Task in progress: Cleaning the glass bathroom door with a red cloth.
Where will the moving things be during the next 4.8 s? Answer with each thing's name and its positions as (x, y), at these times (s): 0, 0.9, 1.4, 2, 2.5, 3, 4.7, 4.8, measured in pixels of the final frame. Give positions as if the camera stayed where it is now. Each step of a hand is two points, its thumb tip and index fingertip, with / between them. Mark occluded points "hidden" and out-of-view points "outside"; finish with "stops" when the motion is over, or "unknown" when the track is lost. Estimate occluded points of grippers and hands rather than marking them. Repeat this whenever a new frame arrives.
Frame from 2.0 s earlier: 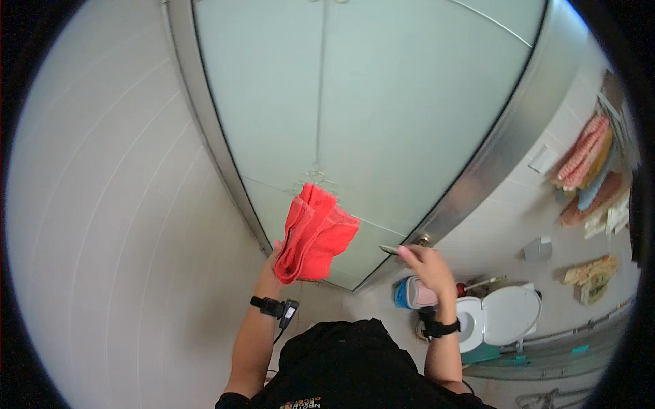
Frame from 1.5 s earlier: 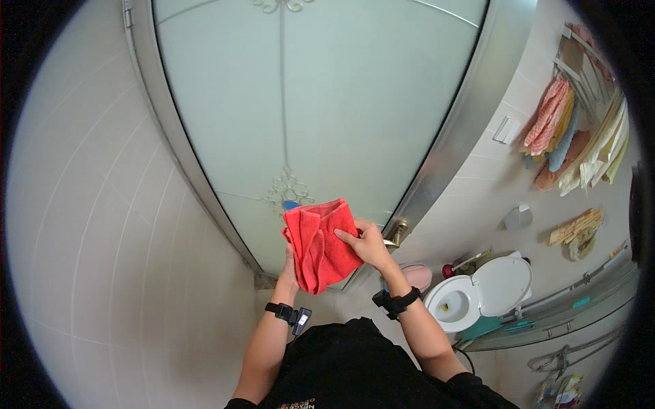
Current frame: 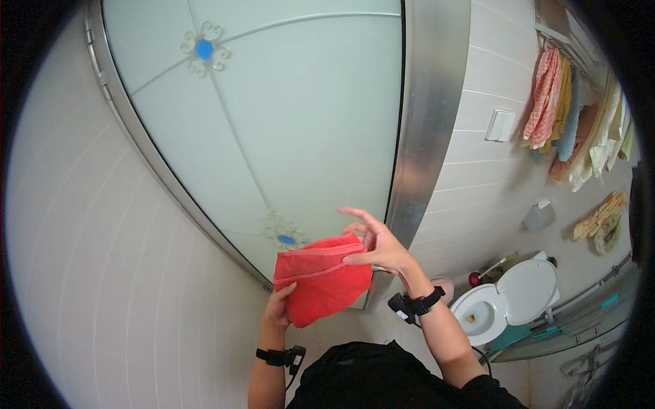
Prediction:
red cloth: (322, 278) (339, 260) (311, 260) (308, 265) (293, 280) (276, 292) (333, 273) (337, 271)
left hand: (298, 283)/(302, 269) (324, 268)/(310, 254) (297, 276)/(285, 269) (292, 272)/(284, 257) (268, 272)/(262, 261) (254, 270)/(251, 263) (310, 272)/(303, 266) (312, 270)/(305, 264)
right hand: (352, 260)/(344, 212) (344, 246)/(339, 230) (340, 249)/(322, 235) (334, 256)/(313, 246) (333, 276)/(313, 269) (314, 313)/(302, 300) (378, 287)/(381, 274) (381, 286)/(383, 271)

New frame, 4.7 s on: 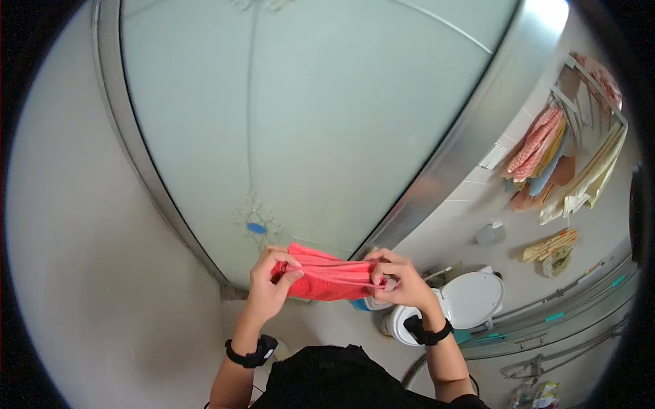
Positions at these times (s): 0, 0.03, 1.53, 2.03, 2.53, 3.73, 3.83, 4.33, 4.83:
red cloth: (330, 275) (336, 274) (393, 324) (343, 294) (289, 302) (427, 89) (411, 94) (337, 186) (340, 123)
left hand: (302, 272)/(296, 265) (308, 270)/(301, 264) (371, 350)/(365, 303) (355, 326)/(350, 280) (270, 300)/(276, 278) (438, 132)/(442, 86) (428, 136)/(434, 94) (344, 215)/(349, 189) (372, 147)/(358, 118)
right hand: (375, 291)/(381, 278) (378, 290)/(383, 276) (407, 320)/(396, 308) (355, 287)/(348, 266) (485, 189)/(500, 183) (444, 155)/(428, 153) (443, 153)/(428, 150) (455, 141)/(430, 139) (458, 153)/(435, 147)

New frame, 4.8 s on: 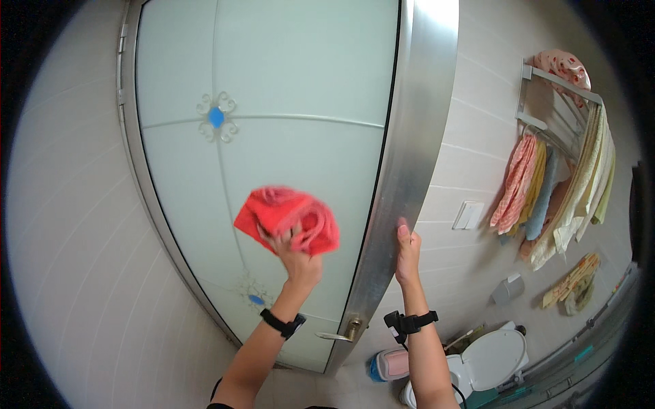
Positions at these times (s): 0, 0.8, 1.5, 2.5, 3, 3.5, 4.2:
red cloth: (289, 218) (248, 202) (157, 193) (341, 228) (208, 208) (161, 212) (350, 213)
left hand: (319, 234)/(303, 212) (263, 230)/(263, 207) (172, 197)/(171, 194) (341, 254)/(347, 233) (221, 230)/(221, 209) (179, 217)/(174, 214) (370, 252)/(371, 219)
right hand: (403, 225)/(390, 222) (404, 217)/(394, 225) (446, 230)/(445, 223) (398, 222)/(391, 222) (412, 216)/(402, 222) (436, 226)/(438, 218) (408, 221)/(397, 230)

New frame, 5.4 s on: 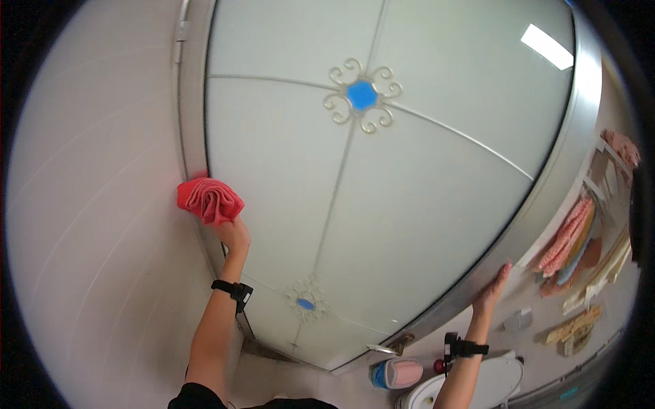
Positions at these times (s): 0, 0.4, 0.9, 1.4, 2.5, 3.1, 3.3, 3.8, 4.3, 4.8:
red cloth: (210, 199) (270, 206) (452, 263) (318, 235) (441, 257) (344, 251) (237, 214) (229, 242) (421, 258) (381, 276)
left hand: (231, 204)/(221, 195) (300, 220)/(287, 209) (454, 291)/(465, 266) (324, 249)/(326, 230) (445, 290)/(455, 264) (336, 264)/(344, 250) (257, 237)/(257, 220) (257, 246)/(253, 244) (428, 298)/(436, 275) (361, 285)/(372, 283)
right hand: (507, 267)/(501, 254) (502, 263)/(491, 248) (488, 261)/(478, 255) (488, 255)/(475, 265) (499, 262)/(481, 262) (492, 258)/(478, 268) (496, 258)/(478, 260) (506, 265)/(496, 252) (502, 263)/(487, 262) (496, 260)/(481, 269)

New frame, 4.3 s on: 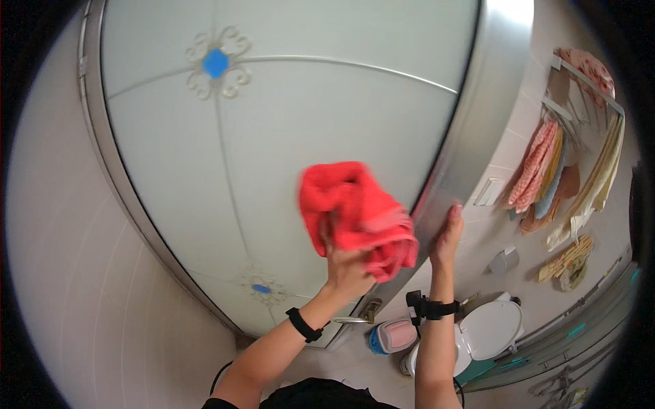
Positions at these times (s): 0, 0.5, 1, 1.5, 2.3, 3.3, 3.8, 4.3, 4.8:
red cloth: (358, 217) (320, 246) (148, 227) (225, 230) (306, 241) (227, 265) (352, 247) (284, 237) (153, 253)
left hand: (378, 259)/(379, 233) (300, 259)/(311, 255) (167, 236)/(156, 228) (255, 236)/(246, 228) (290, 256)/(296, 250) (255, 265)/(254, 263) (362, 266)/(362, 243) (269, 258)/(277, 249) (175, 261)/(170, 253)
right hand: (459, 205)/(442, 207) (450, 203)/(436, 216) (460, 206)/(439, 200) (468, 220)/(451, 213) (449, 202)/(438, 218) (468, 205)/(455, 190) (443, 198)/(426, 204) (442, 199)/(429, 209) (467, 201)/(453, 187)

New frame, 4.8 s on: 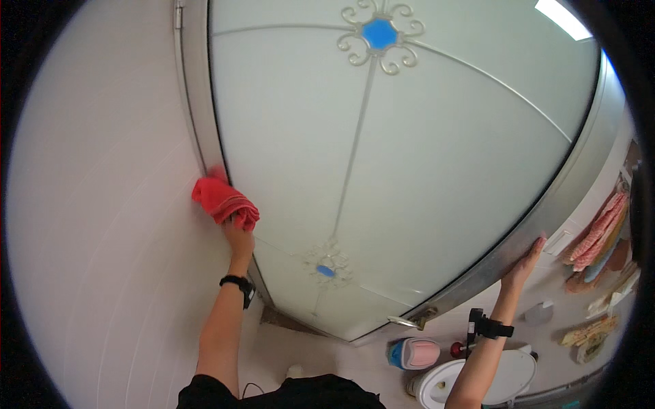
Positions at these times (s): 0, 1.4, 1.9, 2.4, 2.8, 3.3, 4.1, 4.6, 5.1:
red cloth: (225, 202) (321, 232) (245, 230) (324, 258) (424, 271) (358, 257) (283, 271) (430, 295) (302, 259)
left hand: (246, 216)/(243, 208) (313, 249)/(317, 234) (269, 240)/(264, 231) (355, 266)/(353, 259) (435, 285)/(438, 272) (334, 267)/(347, 260) (304, 273)/(305, 274) (422, 306)/(427, 291) (289, 267)/(296, 251)
right hand: (542, 241)/(532, 224) (528, 231)/(512, 243) (545, 246)/(537, 230) (541, 235)/(530, 219) (517, 225)/(505, 216) (522, 223)/(504, 224) (547, 240)/(539, 226) (526, 222)/(508, 224) (527, 224)/(511, 223)

